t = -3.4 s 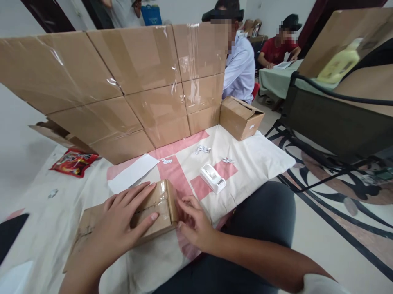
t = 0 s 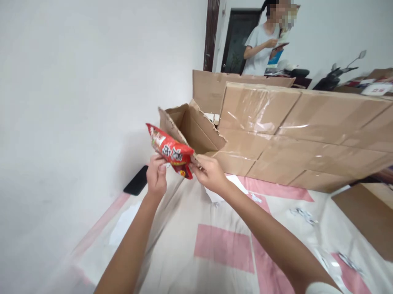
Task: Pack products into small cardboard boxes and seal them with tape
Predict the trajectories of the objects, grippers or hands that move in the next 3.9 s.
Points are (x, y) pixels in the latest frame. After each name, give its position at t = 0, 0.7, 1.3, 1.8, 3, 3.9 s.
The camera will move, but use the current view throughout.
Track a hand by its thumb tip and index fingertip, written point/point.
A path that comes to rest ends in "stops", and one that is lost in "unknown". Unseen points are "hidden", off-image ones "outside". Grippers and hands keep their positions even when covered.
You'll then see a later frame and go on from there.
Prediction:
small cardboard box with torn flaps: (193, 135) (257, 252) (252, 273) (259, 263) (263, 270) (265, 266)
red snack bag: (172, 152) outside (295, 247) (259, 252) (266, 267) (256, 247)
left hand: (166, 168)/(168, 163) outside outside/(289, 254) (255, 274)/(253, 252) (263, 280)/(257, 267) (243, 290)/(231, 253)
right hand: (192, 166)/(190, 171) outside/(280, 288) outside/(280, 290) outside outside outside

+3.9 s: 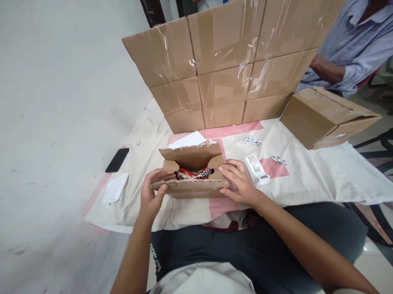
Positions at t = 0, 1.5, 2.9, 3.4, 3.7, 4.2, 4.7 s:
left hand: (165, 185)/(162, 171) (278, 199)/(284, 188) (265, 183)/(252, 158) (268, 182)/(253, 157) (265, 184)/(253, 158) (261, 179)/(248, 155) (260, 177)/(247, 155)
right hand: (220, 190)/(217, 168) (263, 165)/(267, 177) (270, 175)/(273, 184) (268, 174)/(276, 186) (266, 177)/(272, 179) (263, 174)/(266, 172) (259, 173)/(262, 170)

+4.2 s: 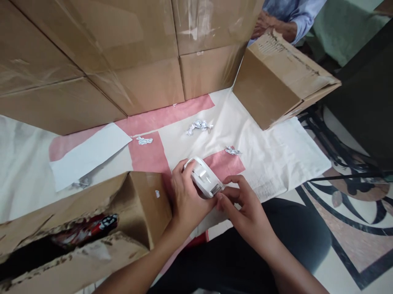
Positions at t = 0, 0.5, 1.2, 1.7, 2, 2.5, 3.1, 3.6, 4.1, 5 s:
small cardboard box with torn flaps: (83, 238) (83, 238) (83, 238) (83, 238) (83, 238) (83, 238) (83, 238) (83, 238) (61, 246) (59, 246)
white tape dispenser: (205, 178) (203, 177) (196, 173) (198, 174) (198, 174) (198, 175) (194, 179) stops
strip of clear tape: hidden hidden hidden hidden hidden hidden (227, 224) outside outside (40, 243)
left hand: (218, 189)/(196, 161) (217, 187)/(194, 161) (211, 183)/(186, 159) (212, 184)/(188, 160) (213, 184)/(188, 160) (211, 183)/(189, 160) (212, 263)/(230, 247) unknown
right hand: (218, 193)/(223, 186) (214, 191)/(217, 181) (212, 185)/(214, 180) (211, 185)/(214, 180) (213, 185)/(216, 181) (213, 186)/(217, 182) (224, 230)/(238, 218) outside (94, 250)/(68, 225) (97, 250)/(78, 224)

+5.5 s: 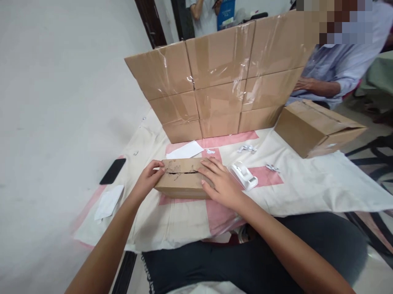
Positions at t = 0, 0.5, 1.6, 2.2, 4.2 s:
left hand: (167, 168)/(164, 167) (164, 162)/(154, 156) (267, 192)/(272, 192) (262, 183)/(265, 183) unknown
right hand: (203, 181)/(198, 170) (256, 156)/(250, 149) (271, 163)/(268, 157) (272, 171)/(266, 167) (211, 148)/(217, 143)

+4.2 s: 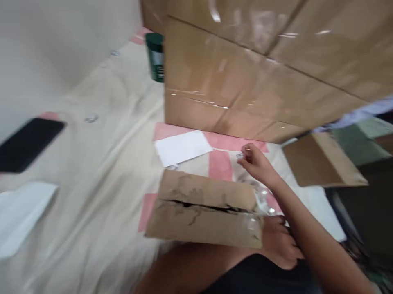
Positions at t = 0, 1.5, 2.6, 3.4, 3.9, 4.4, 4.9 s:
small crumpled paper scrap: (240, 156) (272, 208) (252, 189) stops
twisted crumpled paper scrap: hidden (302, 201) (285, 196) (273, 205) (269, 203) (258, 188) (261, 184)
right hand: (237, 160)/(244, 155) (302, 210)/(292, 216) (297, 204)/(293, 203) (299, 211)/(291, 215) (297, 210)/(292, 217) (282, 196)/(277, 198) (272, 167)/(267, 166)

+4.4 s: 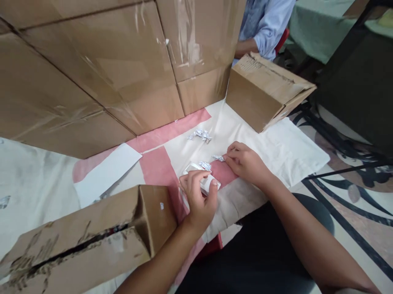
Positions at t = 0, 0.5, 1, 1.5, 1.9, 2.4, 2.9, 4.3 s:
twisted crumpled paper scrap: (218, 158) (222, 151) (222, 151) (222, 151) (222, 151) (222, 151) (222, 151) (217, 151)
large crumpled paper scrap: (200, 136) (200, 136) (203, 148) (210, 167) (208, 170) (207, 170) (207, 169) (215, 162)
left hand: (212, 179)/(211, 175) (209, 180)/(209, 177) (203, 171)/(200, 168) (207, 171)/(209, 170) (205, 171)/(207, 169) (202, 171)/(205, 168) (206, 172)/(206, 170) (206, 175)/(206, 181)
right hand: (225, 159)/(224, 163) (208, 133)/(205, 134) (214, 152)/(213, 155) (215, 168)/(214, 174) (211, 164)/(213, 171) (208, 170)/(208, 174) (214, 170)/(214, 178) (219, 147)/(221, 155)

